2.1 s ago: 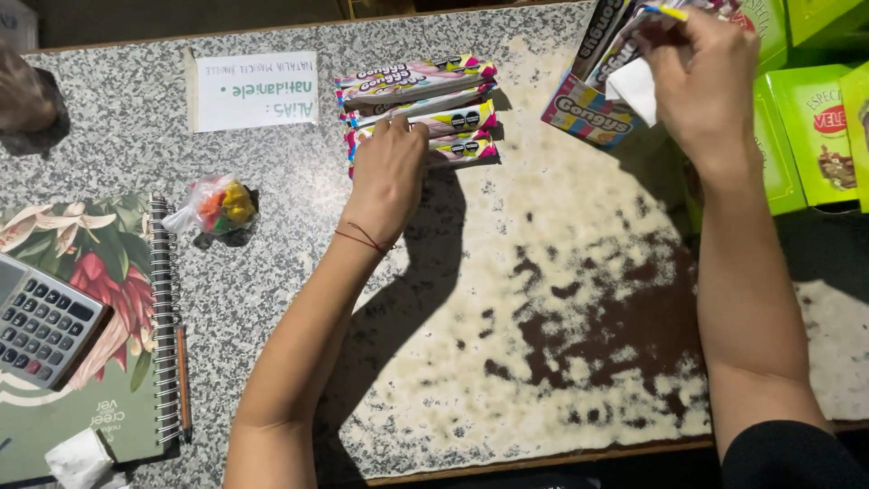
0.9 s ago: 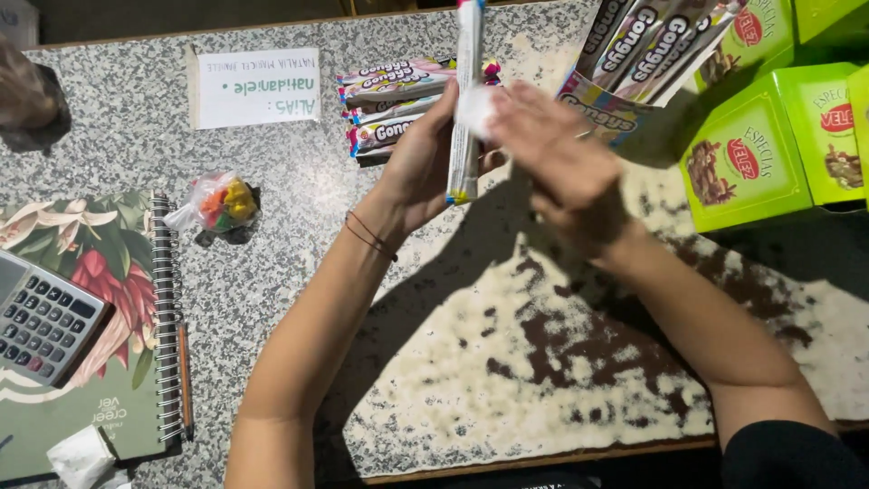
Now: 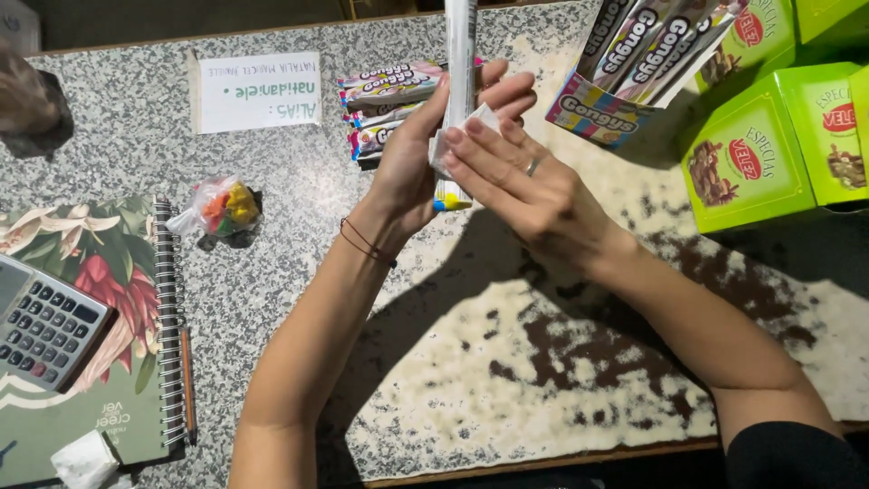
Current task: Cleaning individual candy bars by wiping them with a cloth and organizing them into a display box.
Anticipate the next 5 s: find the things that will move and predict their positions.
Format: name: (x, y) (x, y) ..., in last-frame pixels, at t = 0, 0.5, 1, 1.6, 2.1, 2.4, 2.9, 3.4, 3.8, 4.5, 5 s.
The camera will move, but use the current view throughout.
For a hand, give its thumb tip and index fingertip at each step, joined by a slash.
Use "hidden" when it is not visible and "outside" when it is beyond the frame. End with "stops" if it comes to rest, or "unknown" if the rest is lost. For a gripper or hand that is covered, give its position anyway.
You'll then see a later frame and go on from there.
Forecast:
white wiping cloth: (459, 139) (490, 78) (482, 87) (494, 74) (495, 120) (496, 145) (532, 152) (457, 125) (455, 149) (450, 141) (457, 119)
Gongys candy bar: (459, 92) (512, 116) (493, 174) (485, 186) (453, 124) (448, 106) (480, 92) (424, 78) (409, 74) (468, 90) (478, 109)
left hand: (446, 75)/(502, 66) (499, 123)/(513, 101) (501, 191)/(488, 72) (503, 202)/(499, 88) (461, 101)/(423, 54) (452, 97)/(419, 50) (496, 112)/(491, 114) (440, 82)/(457, 81) (411, 64)/(431, 81) (457, 96)/(469, 109) (491, 161)/(498, 110)
right hand: (485, 175)/(449, 154) (505, 141)/(501, 92) (504, 149)/(494, 100) (545, 130)/(507, 79) (514, 169)/(473, 114) (521, 160)/(479, 109) (496, 163)/(491, 111) (514, 149)/(475, 123) (478, 193)/(453, 167) (492, 158)/(460, 148) (509, 148)/(475, 122)

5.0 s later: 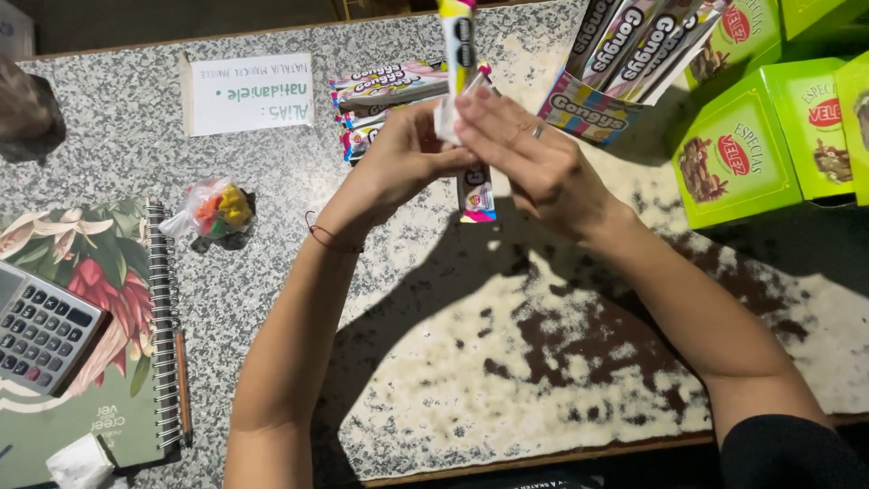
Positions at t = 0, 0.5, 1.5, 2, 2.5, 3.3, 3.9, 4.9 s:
white wiping cloth: (447, 120) (450, 122) (532, 117) (551, 133) (579, 107) (616, 73) hidden (593, 110)
Gongys candy bar: (467, 109) (483, 159) (449, 102) (482, 89) (549, 70) (643, 43) hidden hidden
Gongys candy bar: (406, 130) (406, 130) (406, 130) (406, 130) (406, 130) (418, 129) (422, 129) (426, 133)
left hand: (481, 160)/(488, 110) (483, 166)/(485, 96) (453, 118)/(441, 57) (468, 104)/(457, 70) (454, 146)/(454, 109) (382, 157)/(406, 124) (386, 160)/(405, 126) (411, 156)/(412, 133)
right hand: (500, 147)/(465, 122) (493, 175)/(465, 122) (562, 111)/(525, 87) (564, 86)/(546, 75) unknown

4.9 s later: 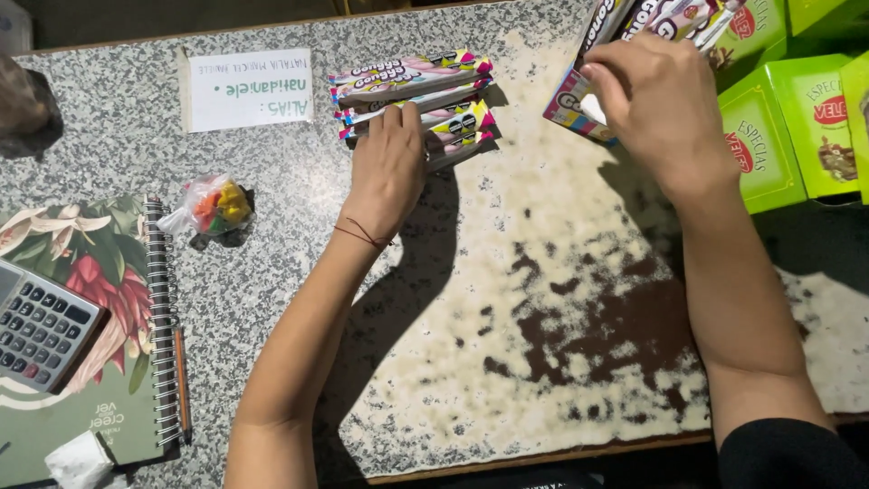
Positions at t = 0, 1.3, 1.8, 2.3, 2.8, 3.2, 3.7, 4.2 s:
white wiping cloth: (595, 107) (443, 138) (433, 169) (436, 182) (460, 111) (439, 150) (466, 115) (460, 121)
Gongys candy bar: (426, 130) (456, 96) (424, 80) (437, 90) (480, 100) (477, 103) (492, 125) (480, 183)
left hand: (411, 154)/(412, 130) (448, 87)/(484, 96) (409, 63)/(443, 74) (433, 72)/(474, 56) (472, 104)/(491, 72) (440, 70)/(519, 88) (495, 165)/(502, 91) (498, 174)/(509, 97)
right hand: (589, 71)/(590, 58) (501, 168)/(446, 139) (473, 195)/(421, 181) (457, 214)/(444, 197) (505, 126)/(471, 115) (485, 156)/(450, 147) (519, 122)/(478, 109) (491, 141)/(472, 115)

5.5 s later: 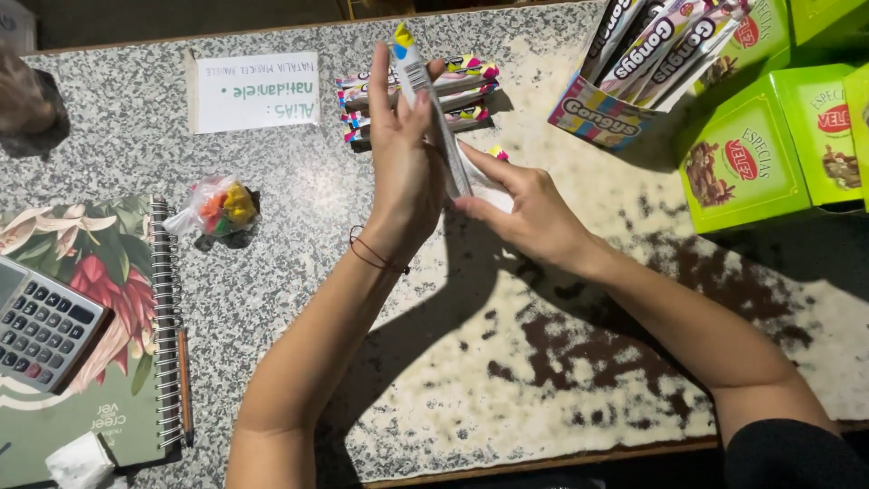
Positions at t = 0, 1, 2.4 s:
white wiping cloth: (489, 190) (513, 142) (451, 173)
Gongys candy bar: (432, 114) (468, 90) (447, 87)
left hand: (427, 94)/(384, 45) (485, 103)/(494, 88) (463, 107)/(479, 84)
right hand: (463, 198)/(460, 143) (484, 172)/(487, 125) (470, 172)/(459, 163)

